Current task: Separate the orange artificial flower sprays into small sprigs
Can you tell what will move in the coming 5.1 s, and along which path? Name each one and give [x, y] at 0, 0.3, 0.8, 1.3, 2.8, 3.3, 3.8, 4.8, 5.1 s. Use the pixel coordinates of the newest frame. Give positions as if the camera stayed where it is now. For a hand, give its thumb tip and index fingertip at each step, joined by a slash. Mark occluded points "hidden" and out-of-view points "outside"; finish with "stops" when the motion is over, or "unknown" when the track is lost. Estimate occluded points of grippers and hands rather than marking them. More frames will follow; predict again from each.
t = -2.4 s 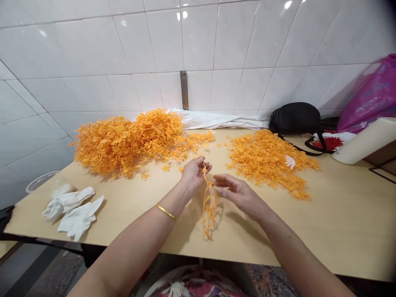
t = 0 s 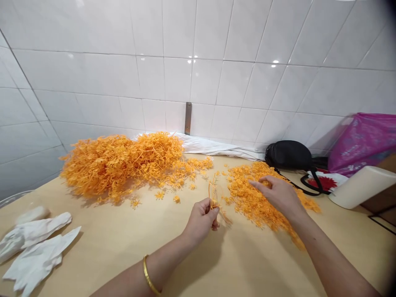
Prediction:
stripped orange plastic stem: [215, 205] [224, 211] [245, 248] [275, 285] [288, 284] hidden hidden hidden hidden
orange artificial flower spray: [200, 164] [200, 164] [200, 164] [200, 164] [200, 164] [200, 164] [200, 164] [214, 154] [219, 180]
left hand: [221, 209]/[216, 214] [222, 220]/[218, 229] [202, 244]/[202, 248] [190, 235]/[188, 245] [217, 237]/[210, 244] [198, 207]/[198, 214] [191, 169]/[193, 168] [188, 170]/[186, 166] [201, 186]/[204, 204]
right hand: [255, 183]/[262, 185] [249, 201]/[246, 200] [242, 228]/[227, 222] [259, 238]/[245, 234] [289, 236]/[270, 232] unknown

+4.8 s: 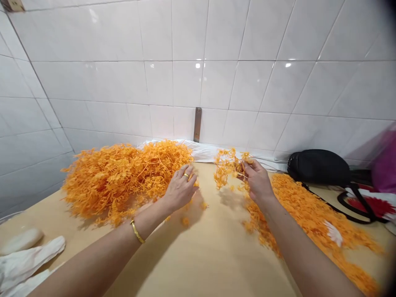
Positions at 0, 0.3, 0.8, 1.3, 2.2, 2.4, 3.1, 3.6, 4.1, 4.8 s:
orange artificial flower spray: [230, 167] [238, 203] [225, 215] [239, 225] [217, 233] [225, 236] [282, 236] [293, 251] [284, 250] [202, 243]
left hand: [199, 187]/[196, 181] [217, 214]/[221, 237] [218, 208]/[217, 205] [228, 214]/[226, 210] [216, 206]/[211, 201] [212, 203]/[205, 198] [221, 213]/[218, 218] [224, 227]/[225, 217] [234, 211]/[230, 201] [210, 218]/[208, 210]
right hand: [242, 160]/[243, 164] [248, 203]/[245, 201] [260, 209]/[255, 205] [244, 205]/[247, 205] [227, 226]/[226, 232] [237, 224]/[241, 232] [278, 204]/[276, 207] [282, 206]/[282, 219] [272, 210]/[272, 220] [229, 225]/[221, 219]

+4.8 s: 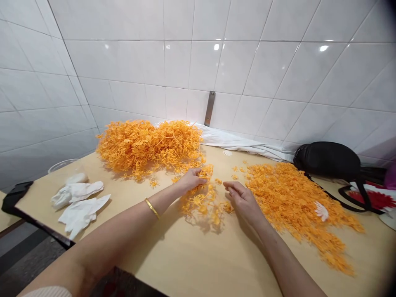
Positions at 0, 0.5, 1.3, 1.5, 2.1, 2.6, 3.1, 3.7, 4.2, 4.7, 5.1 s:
orange artificial flower spray: [204, 200] [205, 203] [212, 200] [208, 196] [229, 191] [199, 181] [218, 195] [205, 178] [208, 184] [219, 189] [217, 196]
left hand: [212, 182]/[211, 178] [197, 180]/[196, 181] [218, 185]/[219, 180] [216, 182]/[217, 177] [223, 184]/[228, 182] [223, 192]/[223, 197] [225, 181]/[224, 185] [194, 155]/[196, 154] [195, 158]/[197, 157] [198, 163]/[198, 167] [199, 185]/[195, 184]
right hand: [227, 189]/[221, 185] [232, 185]/[227, 186] [228, 183]/[222, 181] [232, 186]/[226, 184] [235, 183]/[233, 191] [228, 189]/[231, 200] [245, 178]/[247, 189] [239, 199]/[239, 203] [224, 183]/[229, 178] [246, 185]/[243, 178] [255, 180]/[256, 177]

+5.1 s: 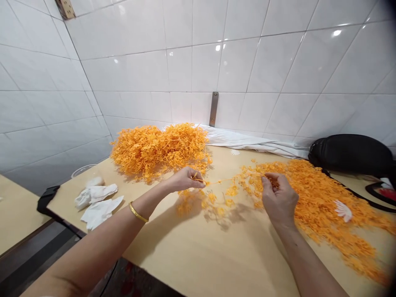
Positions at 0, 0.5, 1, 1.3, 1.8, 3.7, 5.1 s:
orange artificial flower spray: [224, 195] [225, 187] [230, 187] [231, 185] [219, 171] [221, 178] [225, 182]
left hand: [206, 184]/[202, 184] [209, 173]/[213, 159] [236, 184]/[234, 194] [238, 180]/[235, 181] [218, 173]/[217, 169] [222, 177]/[219, 175] unknown
right hand: [263, 178]/[265, 175] [238, 191]/[239, 194] [240, 190]/[237, 187] [237, 187]/[236, 181] [247, 189]/[242, 187] [232, 192]/[233, 195] [227, 188]/[227, 193]

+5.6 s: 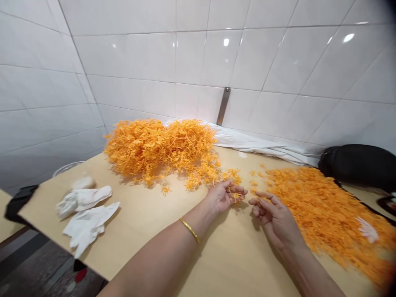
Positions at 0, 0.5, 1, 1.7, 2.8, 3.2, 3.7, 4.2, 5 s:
orange artificial flower spray: [233, 186] [236, 190] [243, 194] [247, 193] [254, 195] [244, 193] [251, 196] [254, 195] [242, 192]
left hand: [233, 183]/[234, 185] [234, 183]/[234, 185] [237, 186]/[237, 188] [248, 191]/[247, 190] [252, 190]/[251, 194] [244, 189]/[244, 189] [252, 193]/[252, 194] [270, 210]/[268, 209] [246, 185]/[242, 186]
right hand: [258, 199]/[259, 196] [253, 198]/[249, 198] [239, 198]/[239, 199] [276, 192]/[274, 197] [257, 195]/[255, 196] [246, 199]/[242, 203] [282, 197]/[286, 195] [261, 195]/[259, 202] [250, 204]/[246, 210]

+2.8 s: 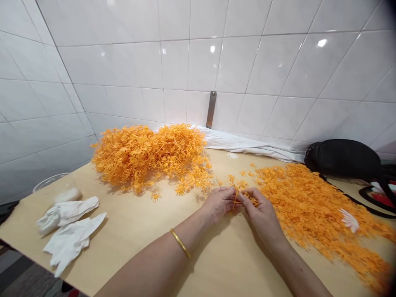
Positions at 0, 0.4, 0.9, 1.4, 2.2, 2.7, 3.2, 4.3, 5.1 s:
orange artificial flower spray: [239, 194] [230, 193] [237, 196] [239, 194] [228, 192] [231, 195] [228, 196] [227, 193] [220, 198]
left hand: [237, 189]/[236, 194] [230, 189]/[230, 189] [238, 192]/[238, 193] [253, 208]/[252, 207] [231, 185]/[228, 186] [240, 193]/[235, 196] [238, 193]/[232, 197] [228, 187]/[226, 188] [218, 183]/[214, 185]
right hand: [241, 194]/[240, 195] [231, 199]/[229, 203] [265, 194]/[269, 192] [245, 194]/[244, 200] [236, 203]/[232, 210] [241, 194]/[238, 200] [233, 209]/[233, 216] [235, 196]/[235, 201] [221, 218]/[224, 232]

